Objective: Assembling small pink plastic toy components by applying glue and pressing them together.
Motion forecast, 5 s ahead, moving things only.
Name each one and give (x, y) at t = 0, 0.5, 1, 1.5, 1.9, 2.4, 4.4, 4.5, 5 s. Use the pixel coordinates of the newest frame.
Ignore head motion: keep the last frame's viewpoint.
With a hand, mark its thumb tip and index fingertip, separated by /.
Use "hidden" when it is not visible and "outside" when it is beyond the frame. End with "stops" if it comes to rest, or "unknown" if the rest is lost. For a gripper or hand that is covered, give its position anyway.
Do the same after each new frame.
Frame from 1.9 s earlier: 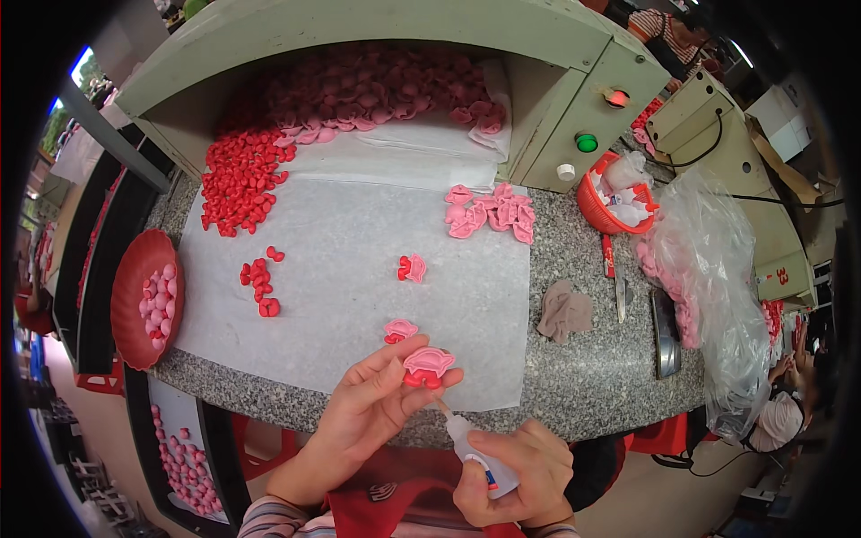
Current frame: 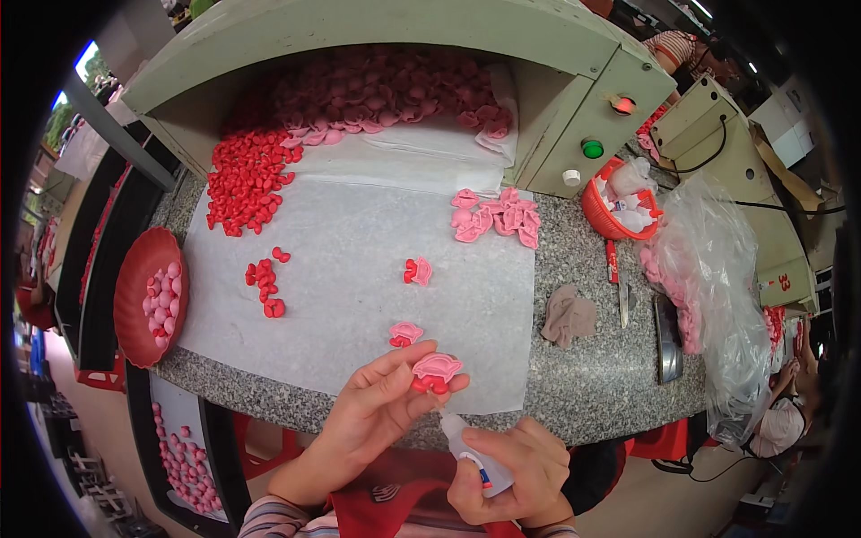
small glue bottle: (476, 457) (604, 308) (615, 294) stops
pink toy half with red feet: (435, 373) (415, 363) (412, 358) (397, 352) (420, 355) (442, 375) (453, 387) stops
pink plastic shell: (472, 227) (472, 227) (472, 227) (470, 334) (475, 337) (439, 377) (447, 389) stops
left hand: (404, 364)/(431, 341) (384, 357)/(410, 334) (382, 353)/(408, 331) (370, 347)/(397, 326) (392, 346)/(420, 330) (412, 370)/(436, 349) (431, 395)/(448, 368) (431, 396)/(448, 368) (440, 408)/(450, 368)
right hand: (467, 452)/(473, 426) (595, 320)/(604, 305) (575, 299)/(587, 283) (475, 318)/(474, 310) (485, 346)/(489, 325) (451, 399)/(462, 375) (457, 407)/(469, 395) stops

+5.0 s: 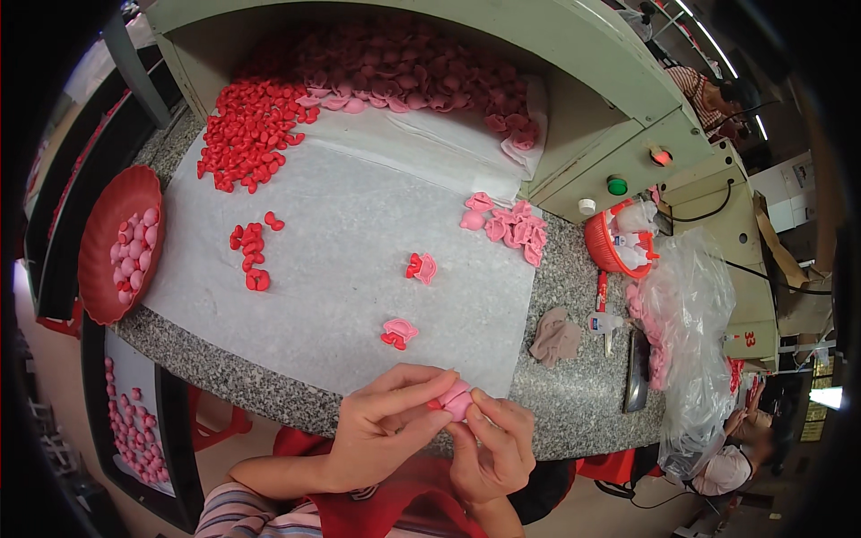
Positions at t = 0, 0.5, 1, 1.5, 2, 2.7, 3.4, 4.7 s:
pink toy half with red feet: (448, 398) (448, 400) (447, 406) (450, 412) (450, 417) (447, 421) (439, 421) (429, 407)
pink plastic shell: (457, 403) (457, 404) (455, 409) (456, 416) (458, 423) (464, 430) (457, 429) (451, 417)
left hand: (434, 416)/(452, 377) (437, 422)/(453, 378) (437, 422)/(456, 387) (432, 424)/(455, 400) (433, 426)/(455, 408) (431, 432)/(453, 420) (418, 423)/(437, 409) (400, 406)/(423, 389)
right hand: (446, 417)/(470, 406) (452, 418)/(468, 409) (446, 417)/(462, 418) (443, 421)/(459, 428) (446, 426)/(462, 433) (436, 446)/(456, 410) (427, 439)/(450, 410) (429, 426)/(447, 417)

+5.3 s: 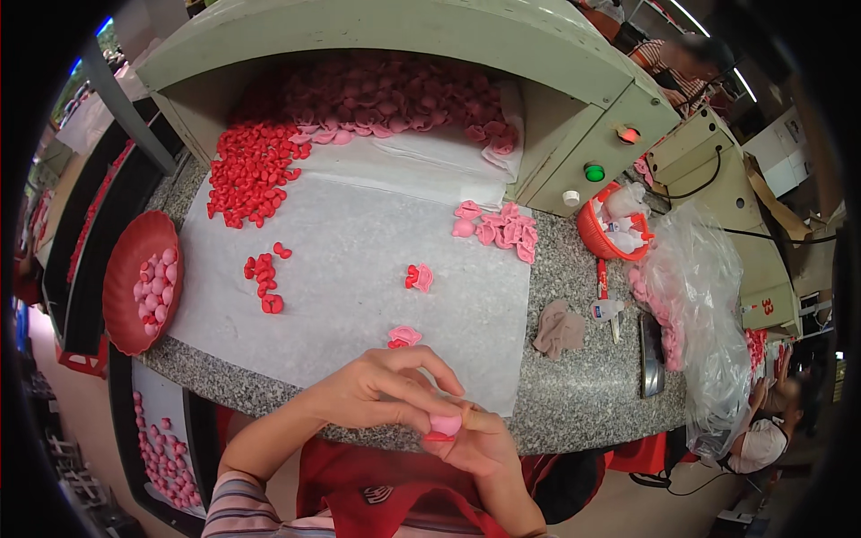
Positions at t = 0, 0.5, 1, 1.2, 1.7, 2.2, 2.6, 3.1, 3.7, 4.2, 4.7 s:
pink toy half with red feet: (441, 428) (431, 453) (438, 438) (440, 436) (433, 426) (418, 397) (422, 406) (424, 425) stops
pink plastic shell: (445, 422) (427, 446) (432, 432) (433, 429) (425, 420) (416, 403) (413, 407) (414, 415) (417, 423) stops
left hand: (425, 429)/(449, 406) (406, 475)/(454, 448) (425, 462)/(446, 435) (432, 457)/(445, 433) (430, 443)/(442, 421) (399, 398)/(427, 382) (405, 421)/(431, 391) (425, 445)/(430, 418) (417, 445)/(432, 424) (430, 448)/(435, 425) (420, 445)/(433, 421)
right hand: (465, 405)/(444, 404) (454, 402)/(426, 391) (440, 412)/(417, 388) (440, 411)/(420, 395) (441, 411)/(427, 392) (408, 415)/(448, 397) (409, 426)/(437, 405) (375, 433)/(415, 361) (380, 431)/(414, 382) (384, 436)/(417, 384) (388, 432)/(415, 381)

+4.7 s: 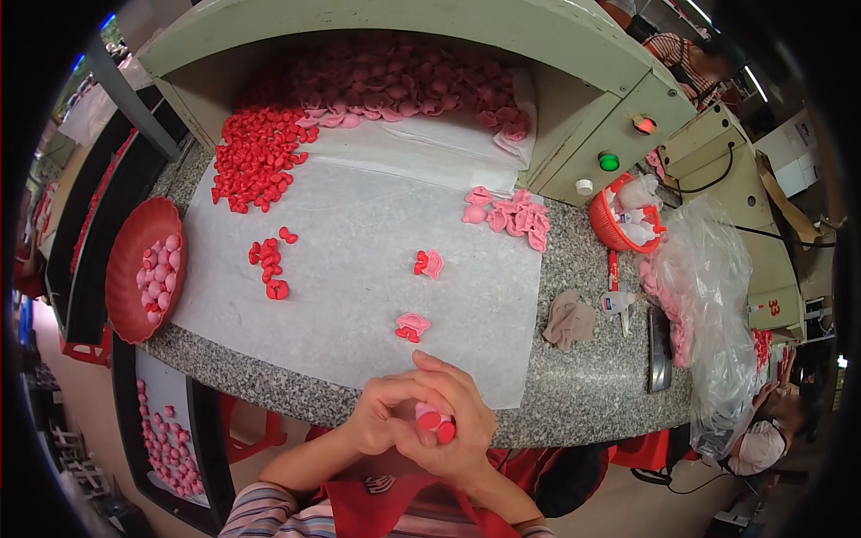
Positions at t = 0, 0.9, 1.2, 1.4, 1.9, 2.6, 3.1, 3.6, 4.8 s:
pink toy half with red feet: (435, 422) (421, 425) (419, 421) (420, 410) (427, 366) (425, 375) (434, 368) (414, 369) (343, 337)
pink plastic shell: (426, 412) (420, 417) (420, 412) (422, 402) (435, 370) (435, 379) (427, 372) (411, 372) (346, 338)
left hand: (426, 437)/(441, 412) (419, 440)/(452, 402) (417, 429)/(446, 397) (414, 407)/(446, 386) (405, 371)/(435, 342) (407, 376)/(433, 351) (443, 375)/(446, 343) (438, 373)/(436, 341) (343, 339)/(336, 320)
right hand: (394, 422)/(423, 371) (445, 435)/(415, 381) (440, 426)/(412, 372) (437, 412)/(413, 369) (432, 396)/(460, 382) (435, 387)/(452, 371) (463, 380)/(451, 347) (465, 365)/(426, 343) (414, 364)/(411, 350)

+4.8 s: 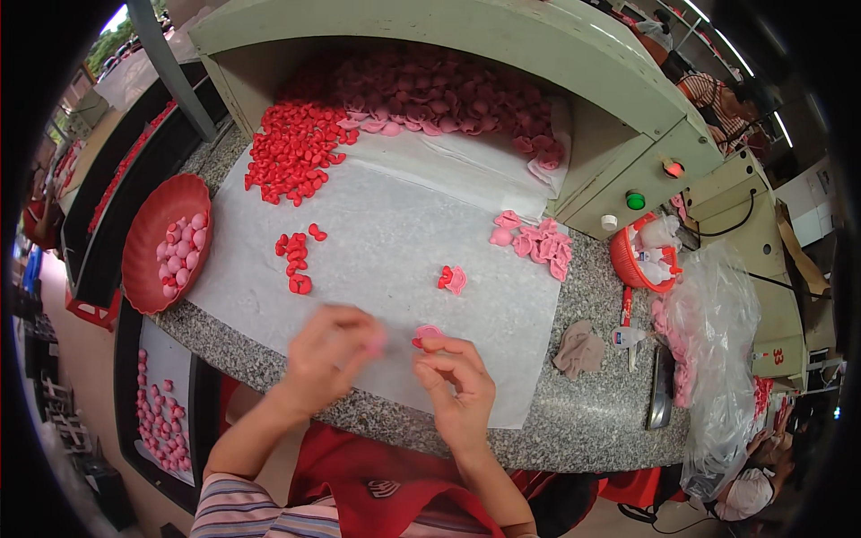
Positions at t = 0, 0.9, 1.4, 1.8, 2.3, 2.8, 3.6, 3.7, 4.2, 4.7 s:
small glue bottle: (628, 338) (628, 338) (626, 336) (547, 434) (503, 477) (507, 472) (511, 474) (513, 472) (522, 463) (530, 457)
pink toy half with red feet: (371, 339) (191, 213) stops
pink plastic shell: (374, 340) (191, 212) stops
pink toy half with red feet: (452, 280) (449, 286) (488, 381) (467, 389) (460, 393) (464, 394) (465, 397) (465, 397) (461, 394) hidden
left hand: (361, 341)/(357, 322) (457, 300)/(448, 281) (462, 377)/(485, 352) (444, 401)/(463, 354) (442, 415)/(459, 365) (444, 416)/(460, 366) (445, 422)/(462, 371) (446, 421)/(462, 369) (441, 420)/(457, 367) unknown
right hand: (427, 374)/(426, 361) (613, 389)/(624, 382) (616, 338)/(627, 336) (531, 440)/(558, 415) (481, 471)/(502, 452) (484, 466)/(505, 448) (486, 469)/(505, 451) (486, 467)/(506, 450) (493, 460)/(513, 442) (498, 455)/(521, 438)

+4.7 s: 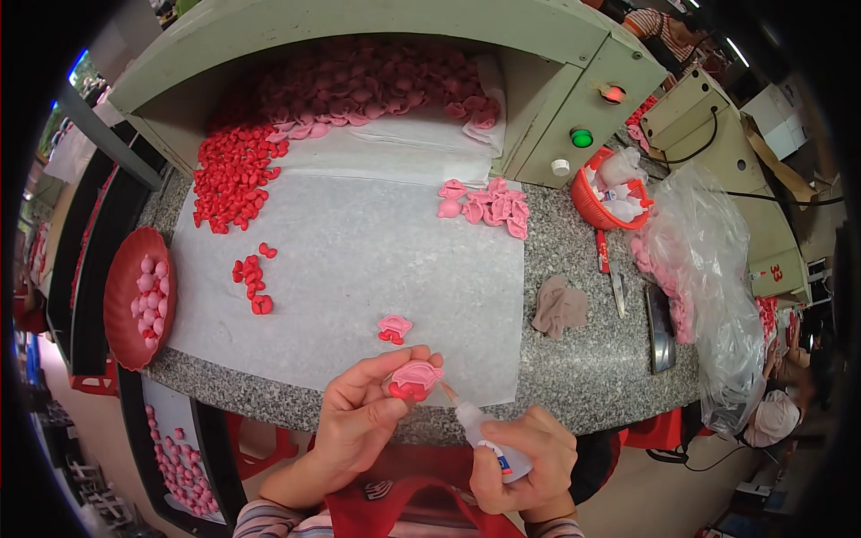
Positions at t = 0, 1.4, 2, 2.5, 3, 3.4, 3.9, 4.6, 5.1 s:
small glue bottle: (496, 444) (487, 446) (474, 451) (477, 452) (472, 463) (466, 459) stops
right hand: (479, 440)/(494, 420) (476, 442)/(488, 422) (464, 448)/(475, 426) (466, 450)/(477, 427) (464, 461)/(470, 438) (455, 459)/(464, 435) stops

